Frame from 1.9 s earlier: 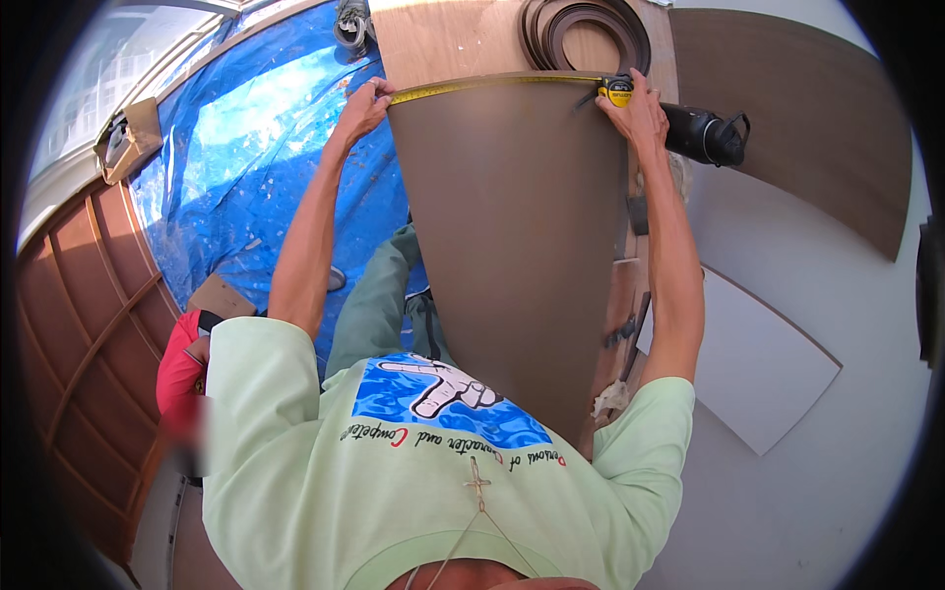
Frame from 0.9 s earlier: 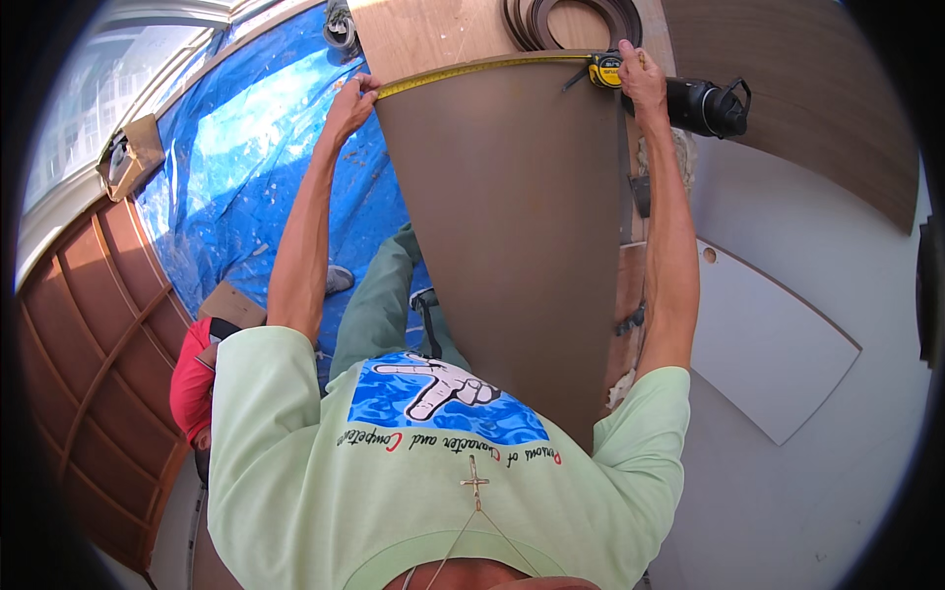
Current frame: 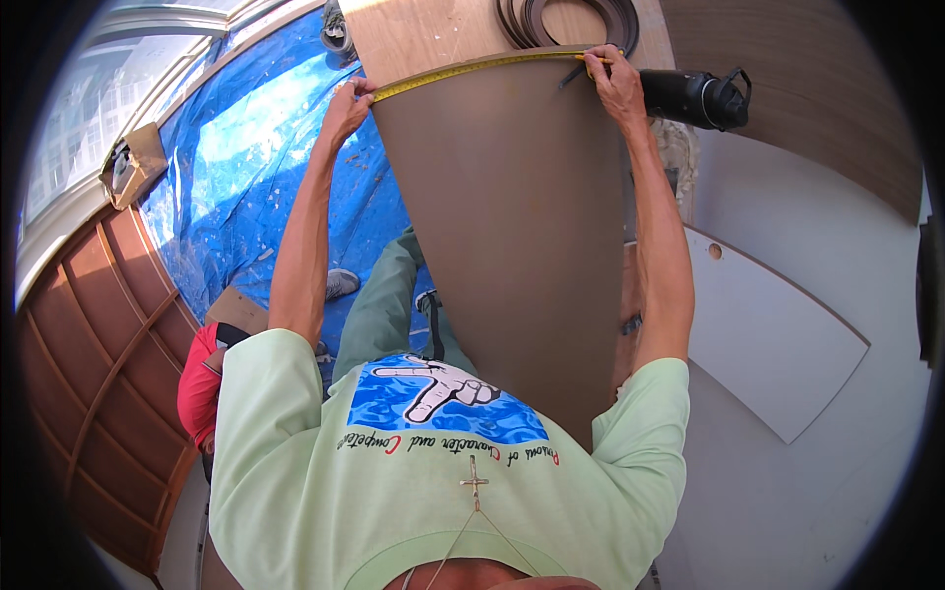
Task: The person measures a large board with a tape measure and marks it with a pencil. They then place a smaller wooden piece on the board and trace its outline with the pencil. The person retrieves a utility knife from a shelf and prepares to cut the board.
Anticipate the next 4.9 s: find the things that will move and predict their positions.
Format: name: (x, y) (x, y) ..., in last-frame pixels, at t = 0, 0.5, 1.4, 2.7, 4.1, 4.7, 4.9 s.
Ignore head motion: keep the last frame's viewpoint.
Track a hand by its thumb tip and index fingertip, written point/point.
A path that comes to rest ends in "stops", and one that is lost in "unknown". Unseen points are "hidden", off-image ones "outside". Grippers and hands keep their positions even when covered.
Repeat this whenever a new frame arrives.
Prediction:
yellow tape measure: (594, 68) (591, 67) (589, 66) (574, 102) (594, 375) (641, 330) (641, 359)
left hand: (370, 95)/(371, 89) (370, 95)/(371, 89) (372, 96)/(373, 89) (328, 114)/(330, 110) (595, 349)/(597, 335) (637, 307)/(643, 288) (624, 334)/(635, 315)
right hand: (588, 57)/(590, 53) (588, 56)/(589, 54) (586, 56)/(588, 55) (547, 112)/(583, 100) (468, 423)/(464, 416) (381, 408)/(378, 399) (401, 421)/(397, 414)

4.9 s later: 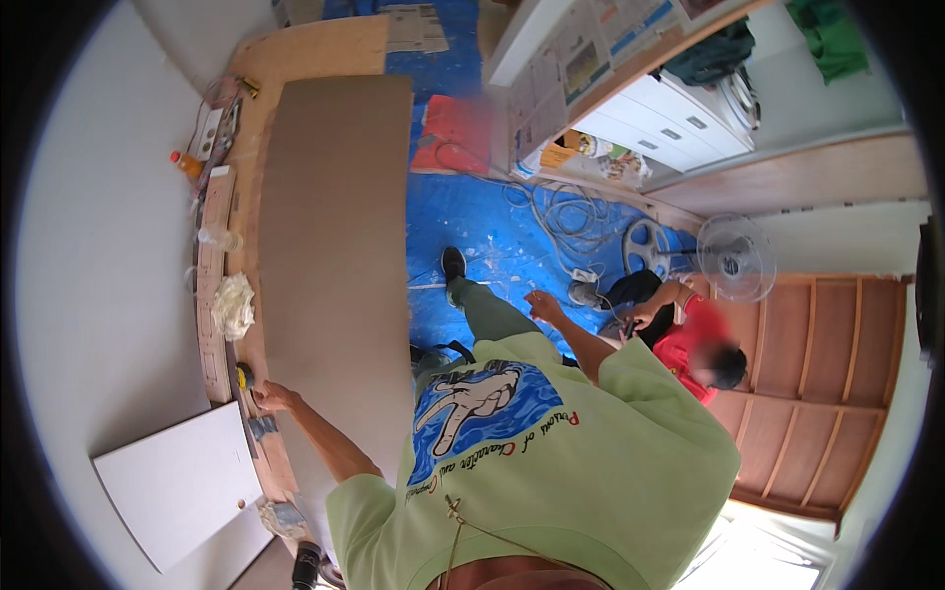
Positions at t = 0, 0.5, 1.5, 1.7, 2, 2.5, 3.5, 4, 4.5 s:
left hand: (263, 377)/(255, 387) (340, 247)/(326, 248) (433, 59)/(431, 58) (423, 50)/(422, 51) (409, 48)/(406, 51) outside outside outside (212, 6)/(213, 8)
right hand: (524, 298)/(523, 300) (530, 201)/(521, 213) (528, 111)/(525, 114) (519, 78)/(516, 83) (503, 63)/(499, 70) outside outside outside outside

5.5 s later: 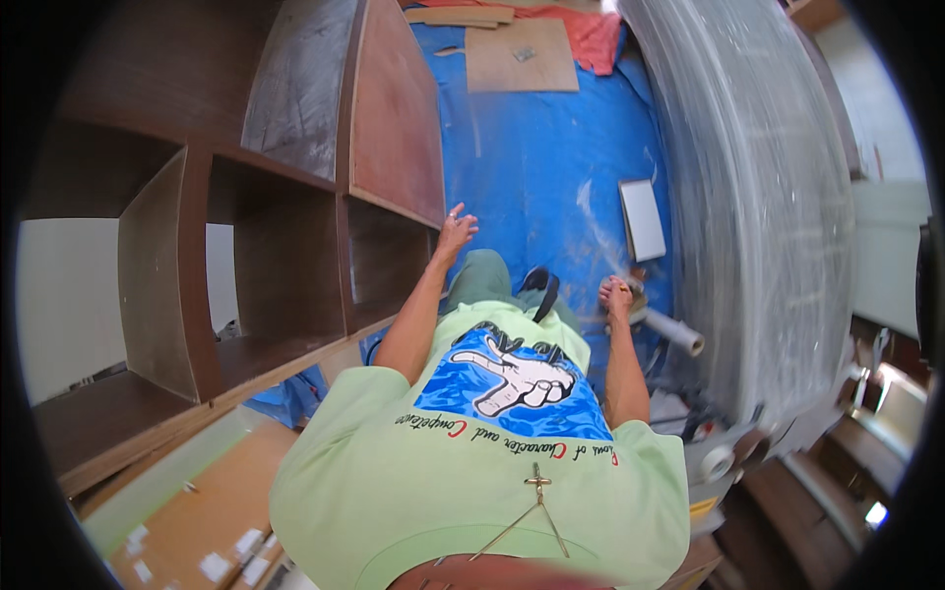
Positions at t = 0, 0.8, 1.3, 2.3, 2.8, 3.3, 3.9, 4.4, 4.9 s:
yellow pencil: hidden hidden hidden hidden outside (560, 4) hidden hidden hidden
wide plywood strip: (465, 13) (465, 13) (465, 13) (459, 16) outside (536, 7) (531, 164) (508, 321) (423, 444)
left hand: (470, 218)/(462, 207) (509, 41)/(508, 43) (501, 69)/(500, 73) outside (545, 7)/(542, 10) (548, 61)/(546, 66) (562, 195)/(557, 193) (517, 330)/(513, 320) (429, 450)/(428, 439)
right hand: (611, 279)/(608, 275) (632, 127)/(626, 143) (585, 31)/(587, 37) (500, 19)/(503, 22) outside (563, 9)/(563, 13) (531, 135)/(542, 134) (489, 295)/(506, 284) (401, 368)/(413, 364)

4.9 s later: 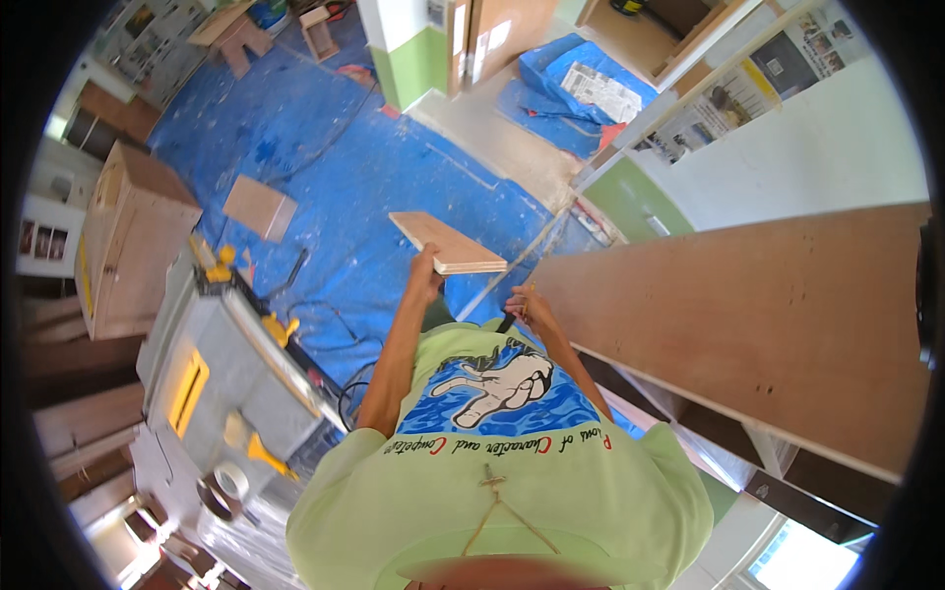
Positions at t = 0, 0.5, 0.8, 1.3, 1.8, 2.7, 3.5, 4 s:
yellow pencil: hidden (549, 202) (570, 125) (624, 114) (643, 101) (741, 138) (753, 181) (740, 198)
wide plywood strip: (447, 243) (474, 102) (529, 50) (608, 16) (672, 19) (777, 84) (816, 133) (820, 166)
left hand: (437, 245)/(445, 247) (460, 118)/(467, 126) (508, 64)/(511, 75) (588, 31)/(588, 38) (653, 23)/(652, 33) (761, 75)/(759, 84) (802, 123)/(799, 133) (817, 148)/(812, 156)
right hand: (523, 285)/(513, 291) (540, 198)/(532, 202) (562, 120)/(555, 126) (619, 105)/(612, 110) (645, 95)/(639, 98) (742, 133)/(739, 134) (759, 181)/(754, 184) (745, 200)/(741, 200)

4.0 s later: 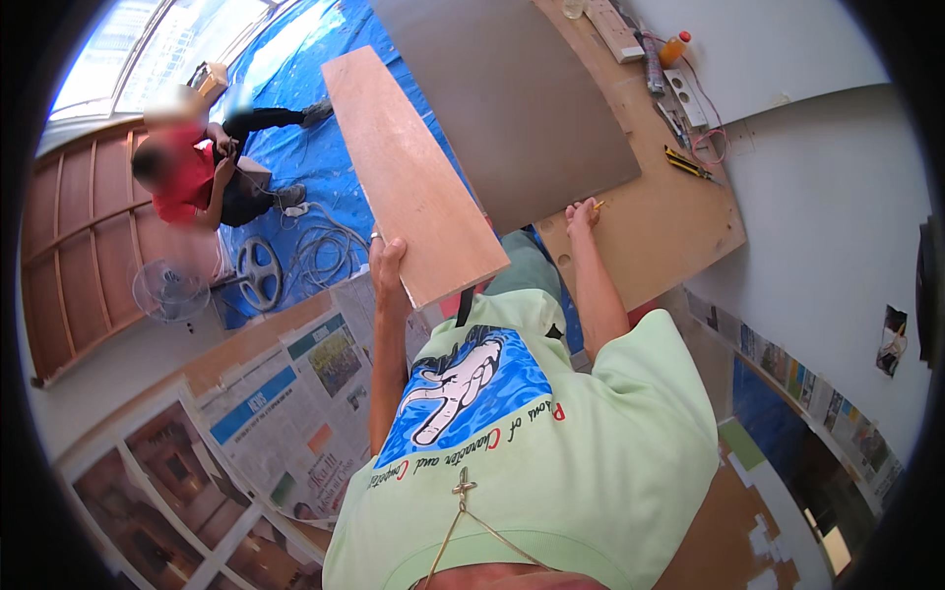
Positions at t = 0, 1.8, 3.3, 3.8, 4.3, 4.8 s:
yellow pencil: (596, 206) (592, 176) stops
wide plywood strip: (411, 174) (503, 87) (523, 74) stops
large brown laminate board: (502, 88) (433, 54) stops
left hand: (398, 240)/(399, 217) (430, 31)/(422, 23) (464, 2)/outside stops
right hand: (588, 198)/(581, 200) (585, 171)/(577, 183) (592, 173)/(593, 178) stops

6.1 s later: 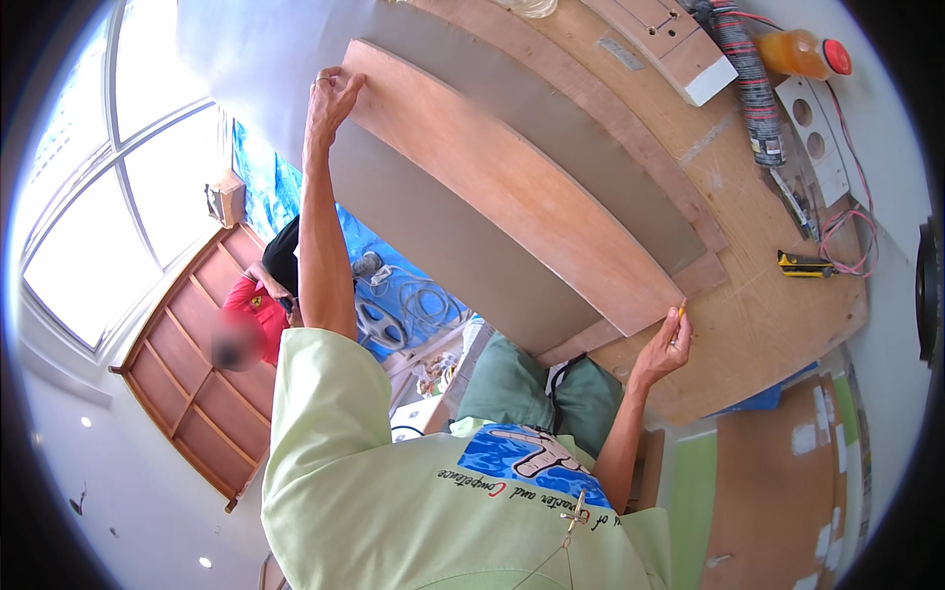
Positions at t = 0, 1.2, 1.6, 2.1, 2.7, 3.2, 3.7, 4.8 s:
yellow pencil: (682, 311) (733, 317) (613, 144) (465, 73) (649, 235) (683, 281) (549, 131) (720, 331)
wide plywood strip: (509, 180) (524, 186) (514, 180) (492, 159) (512, 189) (518, 189) (518, 191) (530, 192)
left hand: (363, 75)/(336, 73) (440, 121)/(413, 99) (509, 154)/(497, 130) (518, 154)/(505, 131) (514, 150)/(506, 132) (511, 149)/(503, 130) (520, 155)/(505, 129) (516, 145)/(506, 126)
right hand: (674, 312)/(682, 305) (723, 315)/(725, 302) (612, 146)/(606, 134) (457, 77)/(461, 71) (644, 235)/(644, 228) (680, 283)/(683, 277) (542, 134)/(548, 132) (723, 326)/(718, 320)

